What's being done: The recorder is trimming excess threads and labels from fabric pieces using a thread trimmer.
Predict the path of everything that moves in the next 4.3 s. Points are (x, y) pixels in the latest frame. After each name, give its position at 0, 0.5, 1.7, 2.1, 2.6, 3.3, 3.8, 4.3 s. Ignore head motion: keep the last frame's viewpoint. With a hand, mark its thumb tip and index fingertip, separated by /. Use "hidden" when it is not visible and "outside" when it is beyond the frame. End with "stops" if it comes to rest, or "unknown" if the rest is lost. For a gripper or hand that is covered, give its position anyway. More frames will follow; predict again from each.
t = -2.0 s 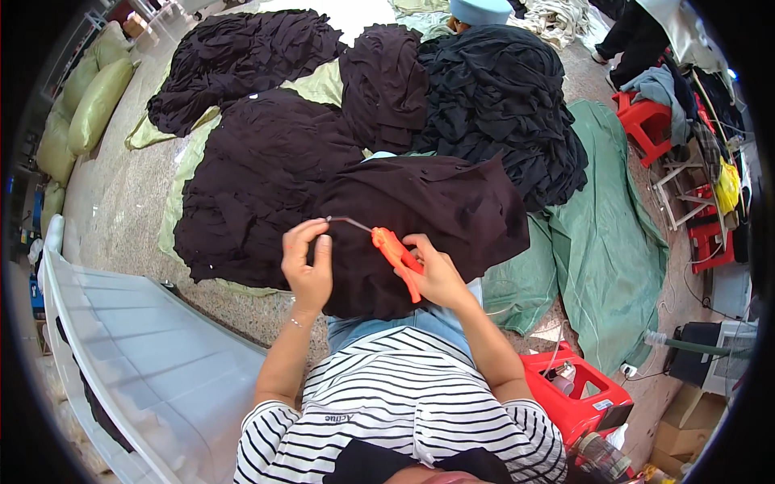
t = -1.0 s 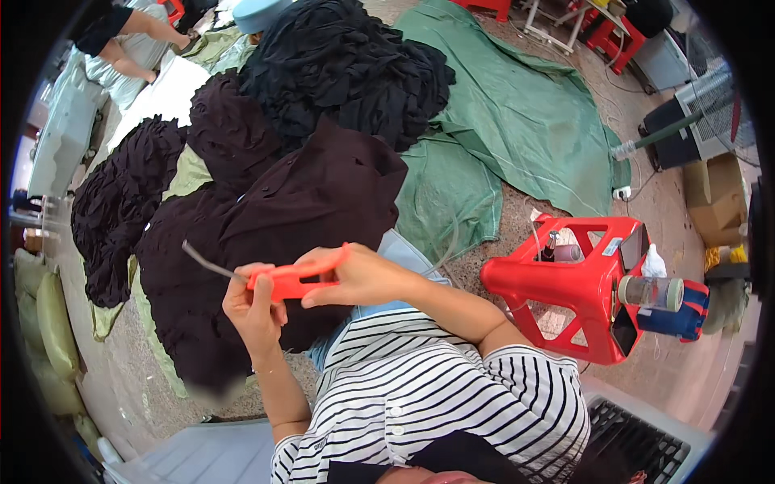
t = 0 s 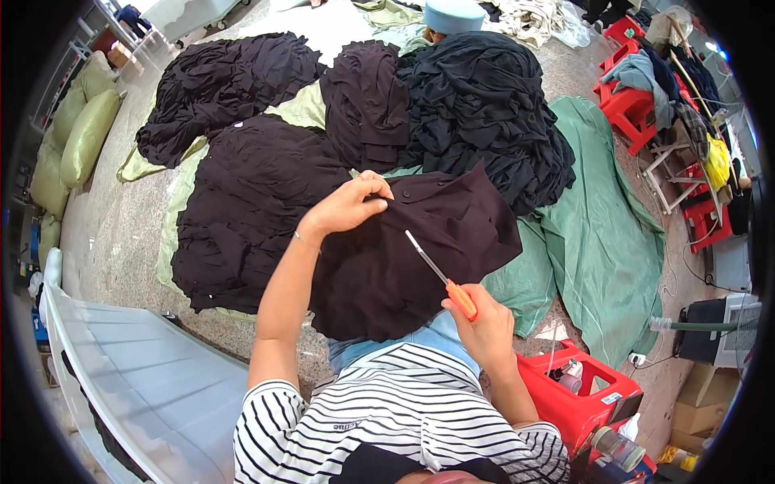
orange air gun with metal nozzle: (461, 300) (452, 292) (478, 297) (472, 298) (460, 302) (487, 317) (479, 321) (523, 305)
left hand: (387, 207)/(387, 201) (388, 203)/(375, 211) (404, 208)/(412, 196) (403, 210)/(402, 200) (407, 226)/(398, 220) (435, 242)/(442, 226) (429, 243)/(431, 239) (469, 216)/(447, 184)
right hand: (444, 303)/(462, 292) (436, 294)/(455, 291) (464, 293)/(477, 289) (457, 295)/(471, 288) (448, 305)/(463, 298) (476, 316)/(490, 312) (470, 322)/(485, 320) (514, 298)/(524, 293)

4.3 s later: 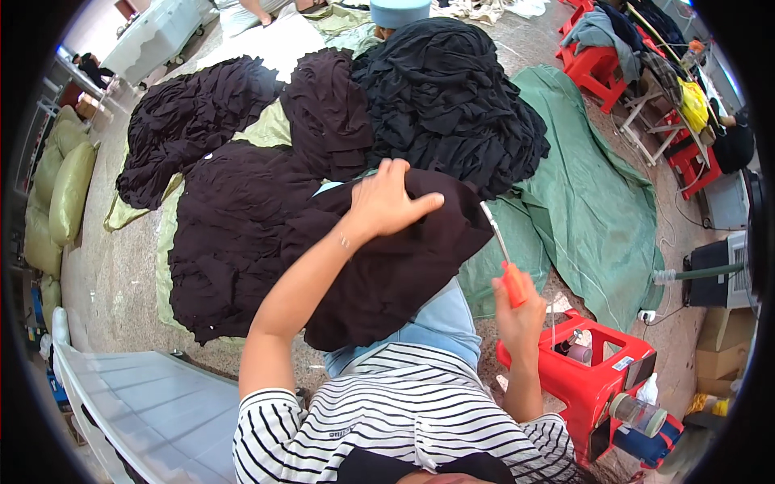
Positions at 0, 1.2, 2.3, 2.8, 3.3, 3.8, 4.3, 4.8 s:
orange air gun with metal nozzle: (513, 284) (540, 282) (516, 251) (505, 244) (517, 267) (510, 252) (485, 221) (543, 137)
dark brown buttoned garment: (394, 257) (390, 235) (312, 76) (331, 107) stops
dark brown buttoned garment: hidden hidden (389, 247) (389, 247) (388, 236) (383, 245) (382, 244) (363, 223)
left hand: (434, 206)/(409, 178) (467, 252)/(473, 239) (271, 38)/(276, 30) (372, 226)/(354, 194) (377, 279)/(358, 242) (293, 302)/(290, 284) (310, 304)/(309, 281) (235, 254)/(228, 203)
right hand: (496, 281)/(506, 274) (531, 278)/(538, 277) (503, 249)/(511, 242) (491, 241)/(502, 232) (501, 260)/(512, 251) (498, 250)/(512, 237) (465, 229)/(468, 216) (512, 144)/(520, 127)

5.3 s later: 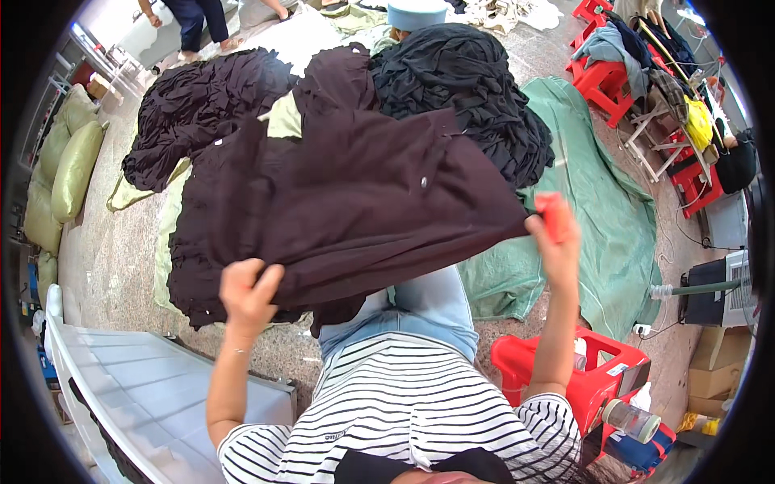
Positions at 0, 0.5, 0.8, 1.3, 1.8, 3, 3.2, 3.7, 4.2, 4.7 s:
orange air gun with metal nozzle: (552, 218) (486, 279) (480, 288) (468, 282) (493, 260) (466, 311) (466, 308) (491, 327) (486, 322) (522, 303)
dark brown buttoned garment: (363, 206) (381, 237) (387, 236) (386, 235) (395, 239) (382, 242) (384, 241) (390, 230) (387, 231) (394, 237)
left hand: (272, 285)/(276, 268) (405, 222)/(409, 215) (409, 214)/(415, 209) (410, 212)/(412, 207) (428, 196)/(432, 192) (410, 227)/(409, 228) (413, 226)/(411, 229) (442, 247)/(426, 246) (438, 244)/(427, 251) (438, 170)/(417, 153)
right hand: (532, 219)/(541, 198) (468, 285)/(483, 267) (463, 289)/(477, 278) (452, 285)/(473, 286) (479, 260)/(496, 262) (452, 313)/(470, 310) (454, 311)/(472, 310) (479, 327)/(493, 325) (473, 323)/(490, 324) (510, 297)/(520, 300)

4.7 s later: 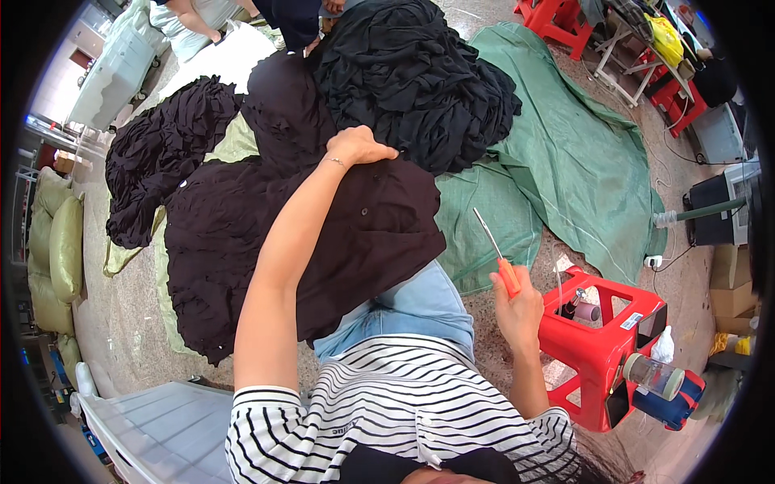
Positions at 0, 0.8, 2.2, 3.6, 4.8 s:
orange air gun with metal nozzle: (509, 276) (523, 267) (495, 234) (441, 268) (484, 258)
dark brown buttoned garment: (361, 236) (349, 225) (262, 106) stops
left hand: (389, 154)/(366, 142) (435, 261)/(433, 257) (344, 186)/(337, 186) (369, 210)/(368, 206) (382, 227)/(383, 220)
right hand: (494, 274)/(507, 273) (511, 263)/(520, 260) (479, 236)/(491, 224) (426, 274)/(447, 271) (468, 258)/(483, 256)

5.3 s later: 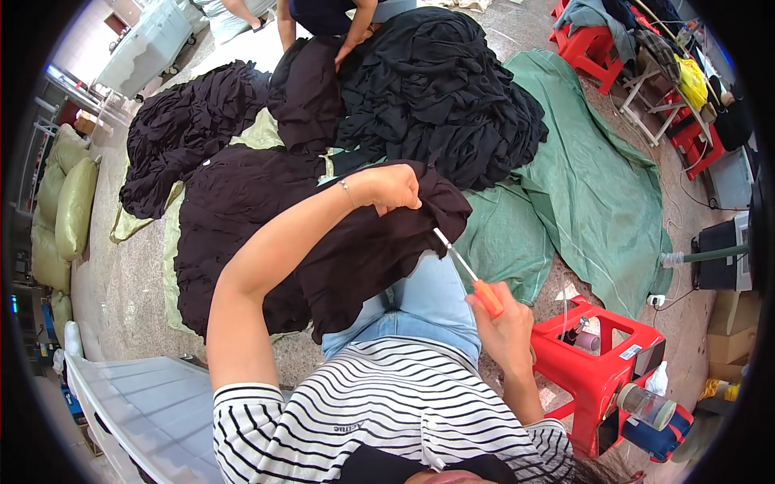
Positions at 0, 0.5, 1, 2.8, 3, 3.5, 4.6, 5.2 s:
orange air gun with metal nozzle: (487, 298) (468, 295) (498, 299) (531, 270) (526, 261) (519, 245) (499, 215) (571, 185)
dark brown buttoned garment: (375, 242) (374, 242) (377, 239) (272, 150) (255, 122) (287, 47) (320, 116) (320, 116)
dark brown buttoned garment: hidden hidden hidden (374, 241) (374, 241) (374, 241) (374, 241) (391, 235)
left hand: (419, 205)/(408, 209) (418, 212)/(407, 216) (447, 209)/(432, 211) (247, 51)/(247, 53) (211, 1)/(211, 6) (286, 60)/(280, 59) (345, 282)/(310, 244) (337, 292)/(333, 279)
right hand: (471, 294)/(486, 290) (452, 298)/(471, 295) (485, 297)/(500, 294) (519, 267)/(528, 265) (518, 260)/(528, 261) (505, 242)/(516, 247) (484, 217)/(493, 210) (547, 193)/(558, 168)

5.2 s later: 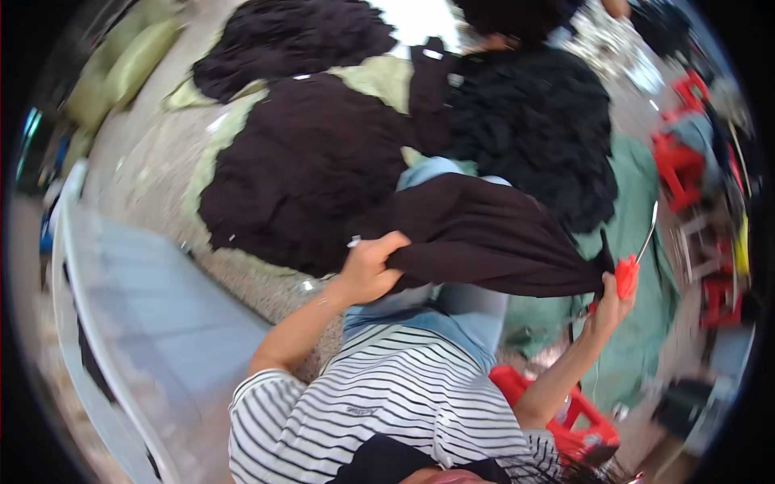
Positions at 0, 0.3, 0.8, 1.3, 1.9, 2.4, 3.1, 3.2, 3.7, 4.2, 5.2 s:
orange air gun with metal nozzle: (626, 277) (656, 254) (547, 280) (529, 323) (522, 309) (536, 301) (533, 331) (525, 341) (513, 339) (528, 349) (548, 347)
dark brown buttoned garment: (478, 240) (480, 291) (470, 250) (453, 254) stops
left hand: (403, 265)/(407, 251) (381, 254)/(376, 237) (446, 213)/(451, 209) (498, 242)/(500, 237) (496, 232)/(498, 228) (500, 224)/(501, 221) (500, 261)/(497, 249) (491, 264)/(490, 248) (495, 256)/(491, 248) (501, 271)/(501, 256) (534, 227)/(510, 180)
right hand: (606, 273)/(623, 258) (635, 241)/(652, 230) (534, 278)/(557, 258) (517, 316)/(528, 322) (512, 305)/(522, 315) (527, 294)/(536, 304) (523, 322)/(532, 328) (516, 333)/(527, 337) (504, 334)/(517, 346) (519, 342)/(527, 351) (542, 336)/(546, 344)

